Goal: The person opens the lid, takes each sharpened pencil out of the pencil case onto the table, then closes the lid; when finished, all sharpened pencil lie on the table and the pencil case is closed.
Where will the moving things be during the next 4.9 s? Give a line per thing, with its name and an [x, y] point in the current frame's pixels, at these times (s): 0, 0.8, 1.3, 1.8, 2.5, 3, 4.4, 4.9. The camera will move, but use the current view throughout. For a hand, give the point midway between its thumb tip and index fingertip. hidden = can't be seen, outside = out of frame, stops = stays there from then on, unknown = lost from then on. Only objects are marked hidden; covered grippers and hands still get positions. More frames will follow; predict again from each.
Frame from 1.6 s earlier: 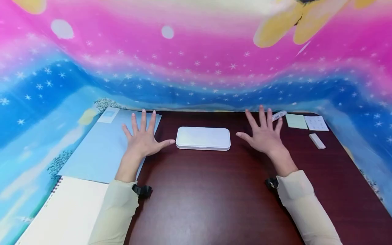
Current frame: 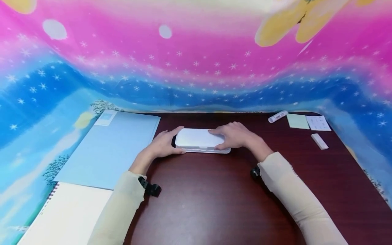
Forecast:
teal pencil: hidden hidden hidden hidden hidden [200, 139] [254, 132] [258, 135]
right hand: [208, 141] [216, 111] [210, 121] [214, 117] [211, 137] [211, 138] [264, 132] [267, 135]

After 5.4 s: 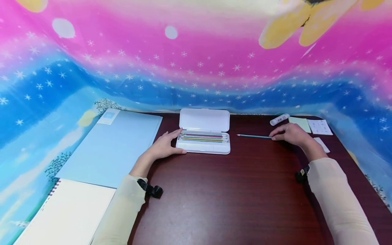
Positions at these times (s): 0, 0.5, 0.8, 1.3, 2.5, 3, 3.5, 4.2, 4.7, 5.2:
yellow pencil: [203, 139] [203, 139] [203, 139] [203, 139] [207, 135] [228, 129] [244, 129] [260, 136] stops
right hand: [267, 137] [254, 129] [237, 132] [215, 136] [220, 134] [236, 129] [252, 129] [267, 135] stops

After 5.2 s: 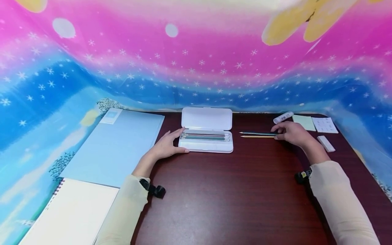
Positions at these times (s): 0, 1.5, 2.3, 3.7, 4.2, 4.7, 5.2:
light blue pencil: hidden [206, 140] [206, 139] [241, 131] [255, 134] [262, 137] [264, 138]
right hand: [269, 134] [220, 134] [214, 139] [252, 131] [266, 134] [272, 136] [274, 137]

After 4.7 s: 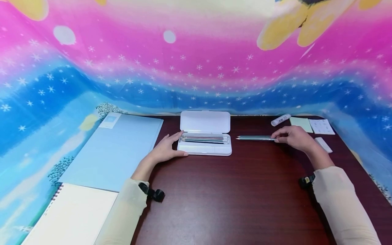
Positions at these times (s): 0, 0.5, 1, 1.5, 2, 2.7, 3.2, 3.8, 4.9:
dark blue pencil: [204, 142] [204, 142] [204, 142] [204, 142] [204, 142] [204, 142] [204, 142] [204, 141] [231, 131]
right hand: [270, 139] [272, 139] [271, 139] [270, 136] [251, 131] [224, 135] [215, 143] [215, 144] [242, 134]

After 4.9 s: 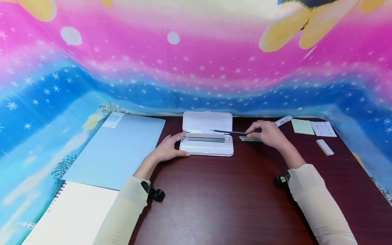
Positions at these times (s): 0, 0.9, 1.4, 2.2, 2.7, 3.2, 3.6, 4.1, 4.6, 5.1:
dark blue pencil: [233, 132] [260, 135] [264, 138] [264, 143] stops
right hand: [243, 135] [271, 137] [275, 141] [272, 143] [272, 142] [271, 140] [261, 134] [232, 131] [217, 141] [215, 145]

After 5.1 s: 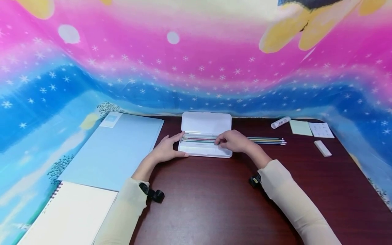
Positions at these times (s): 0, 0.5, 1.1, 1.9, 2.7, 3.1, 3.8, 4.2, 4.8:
yellow pencil: [205, 142] [206, 143] [224, 135] [252, 136] [262, 142] [264, 145] stops
right hand: [214, 146] [214, 144] [228, 136] [258, 136] [270, 142] [269, 144] [268, 145] [261, 140] [223, 139]

